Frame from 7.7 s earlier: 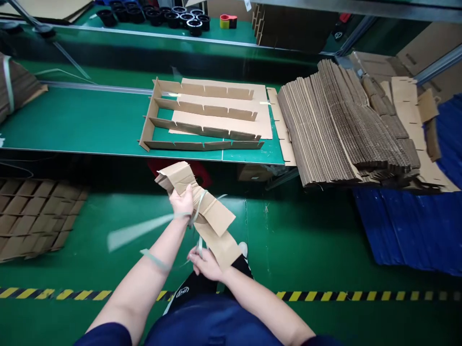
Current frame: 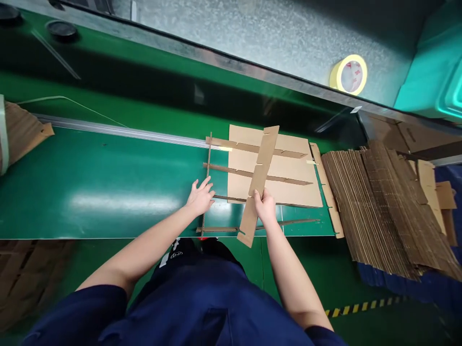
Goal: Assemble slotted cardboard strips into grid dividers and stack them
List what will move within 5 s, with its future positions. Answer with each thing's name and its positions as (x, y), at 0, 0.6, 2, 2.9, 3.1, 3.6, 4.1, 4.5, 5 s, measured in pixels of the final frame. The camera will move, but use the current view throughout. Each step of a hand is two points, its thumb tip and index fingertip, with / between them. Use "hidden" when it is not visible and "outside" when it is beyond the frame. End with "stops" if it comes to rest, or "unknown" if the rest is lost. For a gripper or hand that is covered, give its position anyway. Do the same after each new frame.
cardboard grid divider: (249, 185) (249, 185) (247, 186) (248, 186) (247, 185) (247, 191) (247, 190) (245, 190) (242, 191)
slotted cardboard strip: (258, 185) (242, 183) (239, 183) (240, 185) (240, 184) (239, 190) (237, 190) (237, 193) (237, 195)
left hand: (214, 200)/(214, 197) (225, 221)/(227, 204) (223, 212)/(227, 203) (222, 199)/(224, 201) (225, 200)/(224, 202) (228, 171)/(232, 172) (230, 171)/(230, 173) (229, 147)/(234, 144) (225, 147)/(238, 138)
right hand: (255, 191)/(255, 196) (241, 191)/(243, 194) (237, 188)/(239, 191) (239, 192)/(242, 195) (237, 193)/(240, 196) (239, 194)/(241, 197) (237, 193)/(239, 196) stops

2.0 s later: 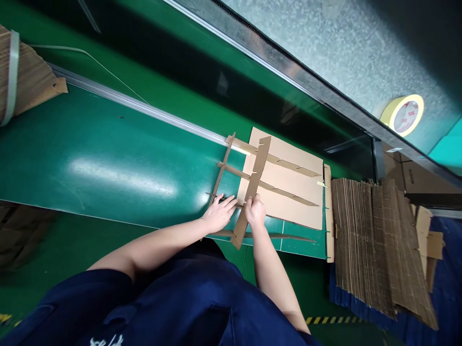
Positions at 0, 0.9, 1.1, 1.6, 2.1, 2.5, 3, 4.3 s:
slotted cardboard strip: (251, 190) (252, 193) (252, 192) (250, 197) (248, 196) stops
left hand: (232, 217)/(237, 209) (233, 204)/(234, 205) (235, 205)/(233, 206) (244, 176)/(247, 177) (246, 177)/(245, 178) (251, 152)/(256, 150) (246, 150)/(261, 144) (259, 161)/(260, 149)

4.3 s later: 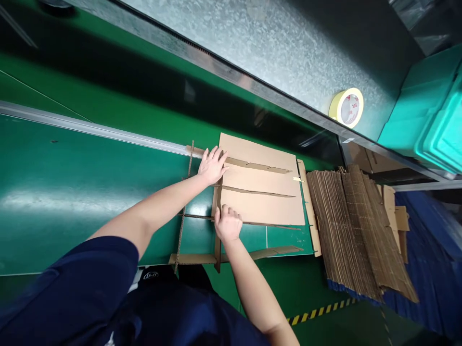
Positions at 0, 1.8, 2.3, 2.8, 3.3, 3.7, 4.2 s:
cardboard grid divider: (227, 207) (112, 232) (112, 232) (112, 232) (168, 225) (179, 227) (192, 202)
slotted cardboard strip: (217, 211) (173, 202) stops
slotted cardboard strip: hidden hidden hidden outside (40, 201) (198, 168) (227, 204)

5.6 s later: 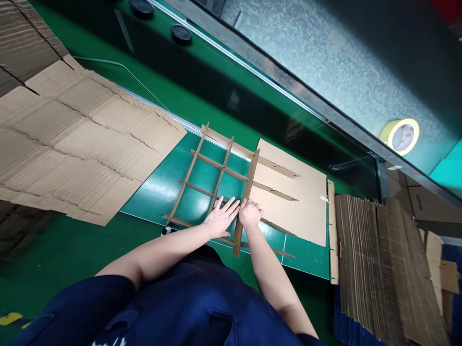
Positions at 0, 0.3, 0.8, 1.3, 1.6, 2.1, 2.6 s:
slotted cardboard strip: hidden hidden hidden hidden (145, 163) (168, 149) (295, 230)
left hand: (231, 237)/(240, 208) (238, 233)/(244, 210) (247, 241)/(246, 215) (236, 227)/(239, 208) (158, 178)/(139, 159) (167, 181)/(153, 160) (260, 247)/(264, 219)
right hand: (246, 200)/(246, 206) (252, 190)/(256, 186) (246, 172)/(251, 165) (262, 210)/(266, 197) (242, 228)/(247, 213) (226, 218)/(232, 201) (294, 231)/(289, 236)

